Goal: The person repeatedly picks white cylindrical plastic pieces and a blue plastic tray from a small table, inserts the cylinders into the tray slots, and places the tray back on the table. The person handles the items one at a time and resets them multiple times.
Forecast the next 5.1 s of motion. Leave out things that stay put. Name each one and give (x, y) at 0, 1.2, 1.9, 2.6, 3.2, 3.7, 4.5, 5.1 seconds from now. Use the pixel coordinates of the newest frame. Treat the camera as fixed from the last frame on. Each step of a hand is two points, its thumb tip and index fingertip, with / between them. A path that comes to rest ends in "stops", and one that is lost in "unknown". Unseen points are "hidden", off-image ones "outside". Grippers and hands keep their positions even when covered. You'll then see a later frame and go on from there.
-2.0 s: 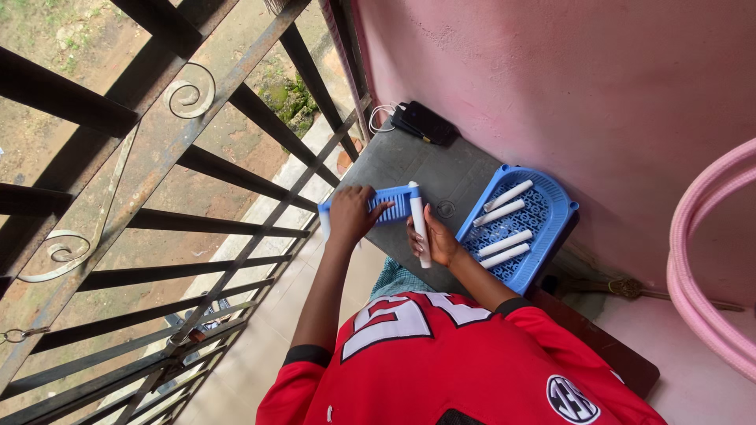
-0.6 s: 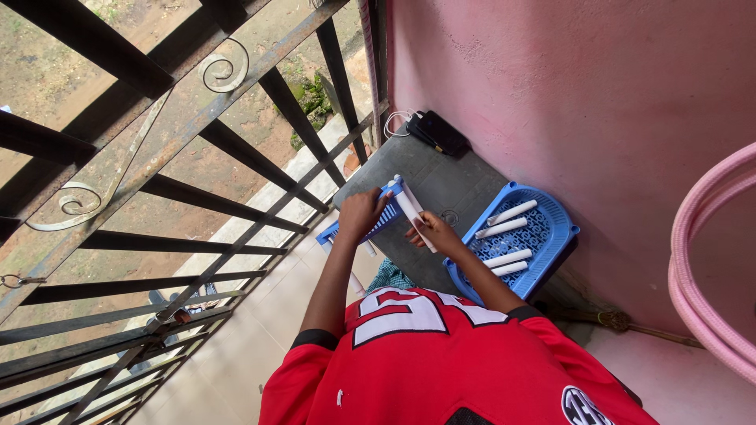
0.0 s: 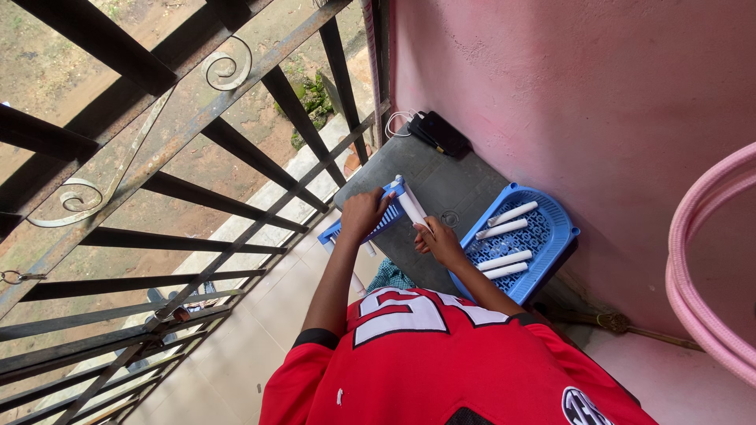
blue plastic tray with white knobs: (364, 216) (365, 216) (356, 210) (364, 218) (378, 206) (396, 184) stops
white plastic tube: (416, 217) (420, 229) (443, 220) (464, 220) (435, 231) (408, 220) stops
white plastic tube: (416, 202) (416, 203) (416, 195) (452, 226) (420, 229) (397, 219) (395, 212) (397, 208)
white plastic tube: hidden hidden (376, 241) (415, 247) (455, 198) (446, 154) stops
white plastic tube: hidden hidden (332, 285) (306, 278) (370, 235) (417, 203) stops
left hand: (393, 195)/(382, 199) (394, 199)/(383, 201) (346, 196)/(340, 200) (288, 208)/(289, 222) (345, 200)/(347, 199) (382, 195)/(381, 201) (380, 183)/(380, 191) (380, 178)/(381, 187)
right hand: (418, 226)/(418, 228) (414, 231)/(422, 221) (428, 224)/(434, 226) (453, 217)/(439, 217) (416, 236)/(407, 224) (401, 236)/(399, 222) (405, 231)/(409, 216) (409, 217)/(413, 212)

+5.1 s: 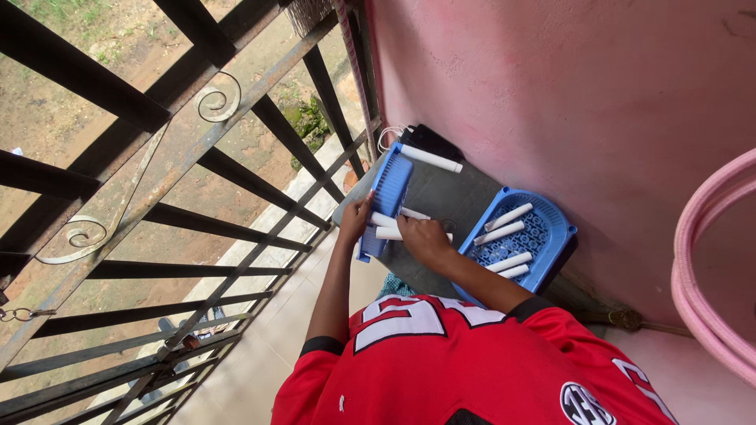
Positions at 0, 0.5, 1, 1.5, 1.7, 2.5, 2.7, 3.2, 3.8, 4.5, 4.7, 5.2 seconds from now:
blue plastic tray with white knobs: (385, 198) (387, 203) (387, 204) (390, 205) (389, 205) (388, 204) (385, 207) (376, 214) (372, 226) stops
white plastic tube: (397, 235) (409, 233) (411, 227) (399, 235) (412, 232) (401, 235) (414, 234) (465, 215) (461, 235) (447, 229) (437, 234) (433, 235)
white plastic tube: (390, 222) (397, 234) (404, 237) (392, 232) (406, 242) (396, 241) (411, 240) (452, 221) (450, 244) (435, 235) (427, 239) (420, 238)
white plastic tube: (431, 159) (433, 166) (434, 165) (437, 169) (438, 168) (435, 168) (433, 171) (426, 196) (421, 218) (416, 234) (419, 251) (413, 224)
white plastic tube: (415, 215) (415, 216) (416, 217) (417, 218) (417, 218) (416, 217) (415, 222) (413, 235) (410, 238) (410, 247) (406, 255) (406, 242)
left hand: (370, 195)/(372, 203) (371, 201)/(375, 201) (373, 202)/(376, 204) (374, 204)/(377, 209) (375, 205)/(377, 209) (373, 207)/(376, 212) (369, 207)/(372, 207) (348, 209)/(350, 200) (379, 207)/(372, 200) (374, 213)/(380, 199) (391, 226)/(384, 209) (388, 212)/(382, 205)
right hand: (402, 229)/(406, 224) (394, 242)/(398, 242) (394, 237)/(394, 240) (391, 250)/(397, 230) (396, 244)/(396, 243) (399, 256)/(406, 239) (402, 250)/(407, 233) (445, 211)/(446, 197) (439, 235)/(434, 227) (428, 223)/(427, 228) (421, 228)/(417, 232) (417, 231)/(414, 229)

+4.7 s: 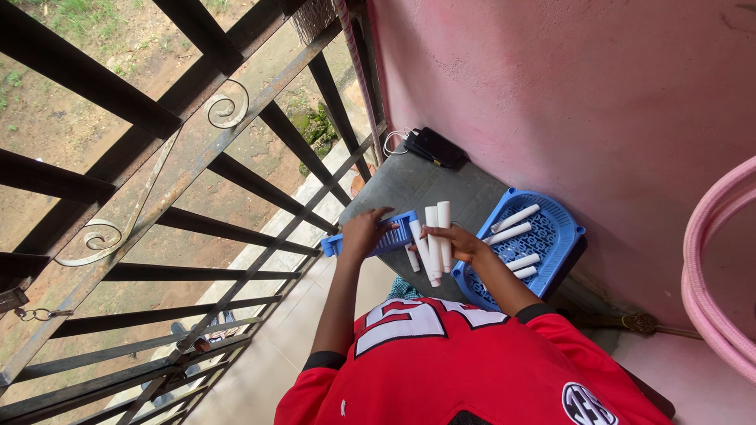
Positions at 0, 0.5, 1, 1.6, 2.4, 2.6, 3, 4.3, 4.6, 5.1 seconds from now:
blue plastic tray with white knobs: (376, 236) (376, 232) (376, 231) (372, 227) (375, 231) (378, 230) (378, 230) (352, 219) (355, 215) (379, 218)
white plastic tube: (444, 236) (440, 237) (423, 233) (428, 230) (446, 224) (446, 227) (430, 238) (459, 259) (476, 236) (448, 244)
white plastic tube: (433, 241) (427, 239) (415, 231) (418, 232) (432, 230) (434, 234) (424, 245) (452, 271) (461, 244) (436, 264)
white plastic tube: (425, 253) (420, 225) (419, 218) (414, 212) (420, 220) (423, 221) (423, 226) (412, 214) (416, 223) (431, 237)
white plastic tube: (412, 256) (413, 243) hidden hidden (414, 241) (416, 245) hidden (397, 210) (411, 207) (438, 203)
left hand: (398, 228)/(392, 210) (395, 213)/(390, 206) (394, 212)/(388, 205) (383, 205)/(377, 200) (393, 211)/(386, 205) (396, 212)/(389, 207) (398, 213)/(391, 207) (371, 198)/(362, 192) (377, 202)/(366, 198) (388, 207)/(377, 205)
right hand: (428, 229)/(424, 233) (424, 233)/(421, 231) (410, 240)/(420, 228) (413, 238)/(417, 232) (429, 217)/(426, 214) (429, 223)/(425, 219) (415, 241)/(425, 225) (441, 270)/(433, 247) (458, 229)/(452, 227) (439, 246)/(423, 244)

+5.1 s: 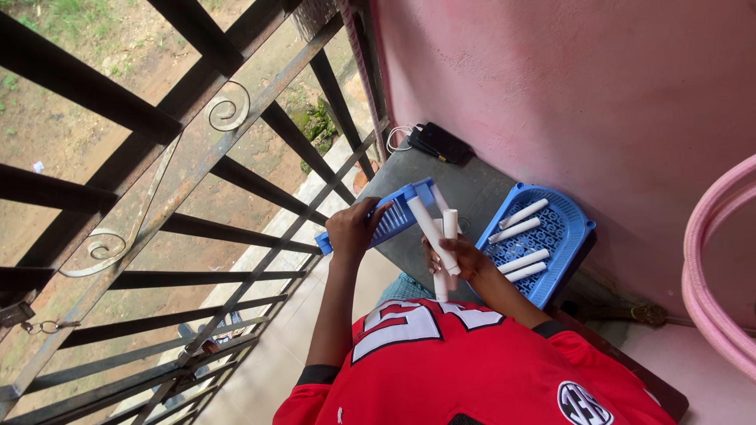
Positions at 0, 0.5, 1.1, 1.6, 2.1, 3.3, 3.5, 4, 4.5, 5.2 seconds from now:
blue plastic tray with white knobs: (380, 217) (371, 213) (372, 197) (365, 203) (367, 208) (405, 217) (404, 218) (416, 198) (398, 204) (404, 185)
white plastic tube: (451, 242) (448, 223) (429, 225) (468, 247) (507, 242) (458, 234) (452, 234) (452, 243) (445, 231) (500, 228)
white plastic tube: (439, 262) (442, 224) (420, 227) (459, 245) (485, 252) (451, 240) (445, 239) (440, 245) (438, 234) (488, 224)
white plastic tube: (433, 235) (430, 227) (417, 211) (453, 240) (497, 232) (444, 237) (438, 239) (434, 239) (432, 227) (482, 210)
white plastic tube: (441, 201) (424, 202) (422, 187) (427, 198) (446, 225) (430, 238) (426, 243) (424, 235) (425, 219) (491, 218)
left hand: (390, 206)/(378, 204) (387, 200)/(375, 199) (381, 193)/(371, 190) (354, 196)/(349, 194) (308, 198)/(306, 203) (393, 210)/(391, 208) (408, 210)/(403, 216) (411, 197)/(406, 200) (411, 187)/(409, 195) (404, 194)/(393, 188)
right hand: (442, 244)/(426, 242) (428, 231)/(434, 219) (416, 234)/(434, 215) (450, 240)/(448, 224) (495, 225)/(491, 219) (436, 237)/(429, 226) (430, 238)/(423, 227) (432, 243)/(420, 232) (429, 241)/(440, 216) (475, 218)/(480, 209)

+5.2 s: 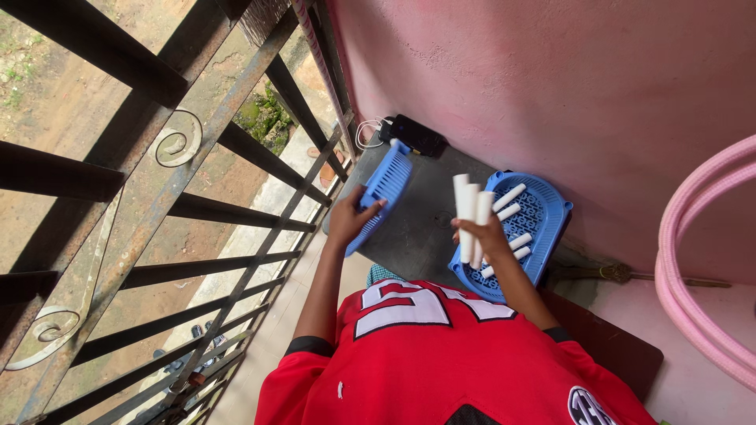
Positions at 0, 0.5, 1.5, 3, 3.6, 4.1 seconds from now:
blue plastic tray with white knobs: (380, 195) (399, 197) (481, 217) (463, 242) (429, 257) (414, 262)
blue plastic tray: (515, 236) (515, 236) (515, 236) (448, 247) (418, 259) (403, 263)
left hand: (382, 205)/(368, 198) (403, 265)/(406, 248) (426, 262)/(440, 259) (398, 234)/(404, 210) (374, 260)/(377, 234) (360, 251)/(363, 239)
right hand: (456, 221)/(460, 208) (467, 198)/(456, 194) (500, 245)/(508, 236) (453, 273)/(460, 272) (414, 290)/(417, 279) (396, 299)/(405, 288)

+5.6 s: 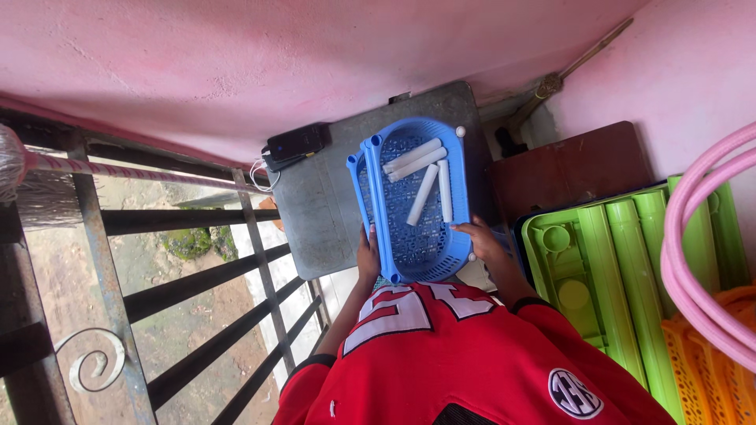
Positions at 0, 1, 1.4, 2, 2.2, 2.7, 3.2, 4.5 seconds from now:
blue plastic tray with white knobs: (423, 198) (443, 154) stops
blue plastic tray: (396, 213) (326, 214) (316, 205) (355, 187) (357, 186) (351, 177) (356, 167) (372, 184)
bunch of white plastic tubes: hidden (357, 214) (347, 200) (370, 196) (371, 195) (374, 217) (368, 229) (395, 242)
left hand: (371, 227)/(362, 220) (315, 255)/(302, 238) (307, 249)/(303, 241) (340, 233)/(327, 223) (342, 231)/(331, 220) (336, 223)/(319, 212) (342, 213)/(317, 202) (366, 226)/(339, 219)
right hand: (451, 224)/(449, 212) (469, 177)/(468, 161) (467, 169)/(478, 159) (361, 210)/(358, 164) (373, 203)/(357, 174) (392, 228)/(358, 206) (385, 243)/(366, 222) (402, 255)/(388, 236)

